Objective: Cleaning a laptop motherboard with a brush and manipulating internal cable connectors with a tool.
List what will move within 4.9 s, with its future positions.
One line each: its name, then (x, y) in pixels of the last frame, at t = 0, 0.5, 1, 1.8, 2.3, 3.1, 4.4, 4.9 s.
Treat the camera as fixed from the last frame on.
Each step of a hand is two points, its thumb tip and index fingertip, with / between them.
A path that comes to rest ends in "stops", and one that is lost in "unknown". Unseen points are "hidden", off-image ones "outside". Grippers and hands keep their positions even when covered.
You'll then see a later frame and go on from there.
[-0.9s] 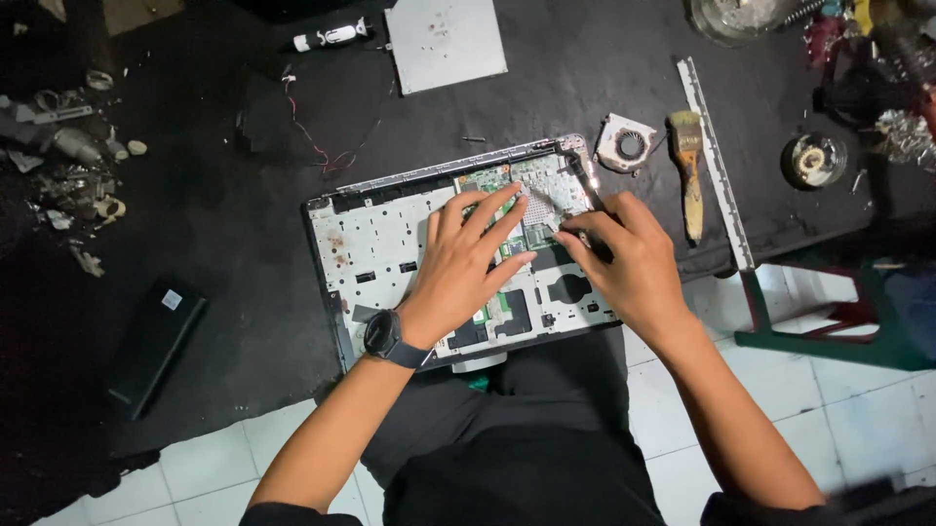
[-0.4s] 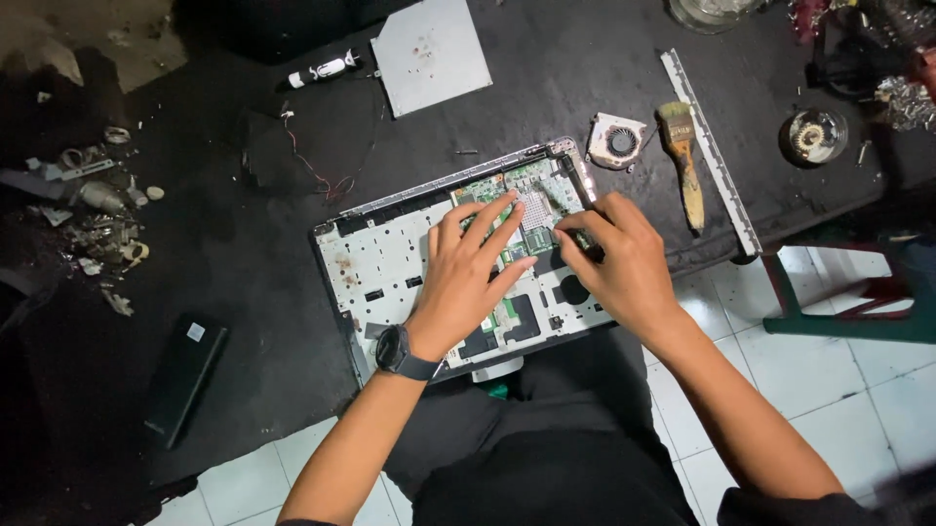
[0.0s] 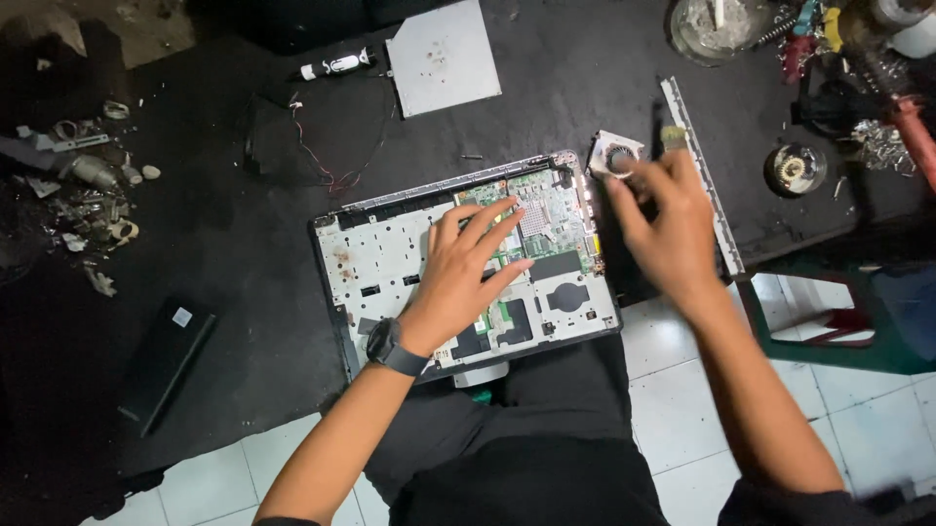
small silver laptop cooling fan: (616, 156) (619, 152) (577, 288) stops
black pen-shaped screwdriver: (617, 161) (666, 112) (604, 245) (602, 244) (638, 228) (619, 225) (598, 234) (599, 235)
left hand: (528, 261)/(523, 216) (519, 246)/(522, 213) (503, 247)/(511, 222) (546, 315)/(547, 274) (574, 304)/(573, 266) (593, 302)/(586, 259) (564, 279)/(573, 269) (566, 278)/(571, 273)
right hand: (609, 186)/(618, 169) (617, 180)/(650, 144) (594, 318)/(589, 266) (585, 312)/(590, 264) (614, 262)/(612, 252) (604, 265)/(600, 256) (586, 276)/(581, 272) (583, 278)/(580, 272)

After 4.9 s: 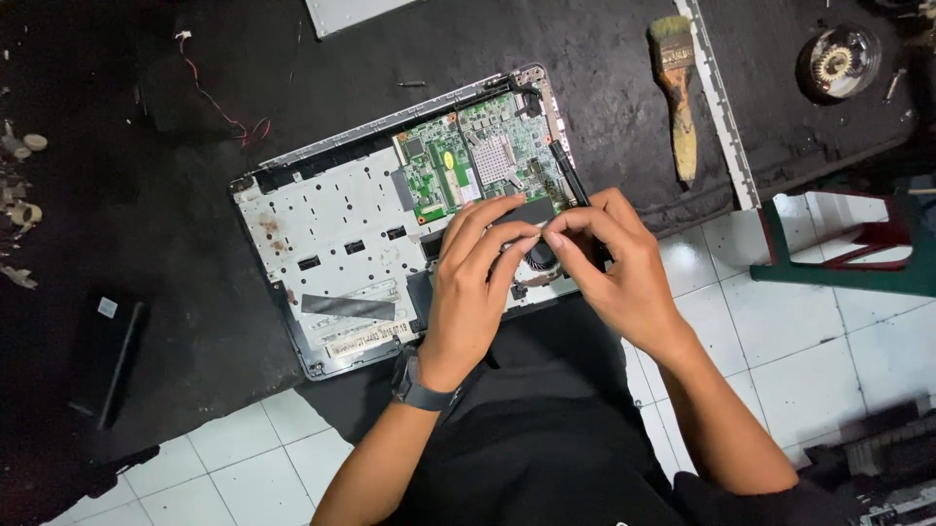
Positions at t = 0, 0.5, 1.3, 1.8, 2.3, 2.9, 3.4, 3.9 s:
black pen-shaped screwdriver: (572, 180) (569, 180) (567, 195) (567, 192) (564, 193) (562, 195) stops

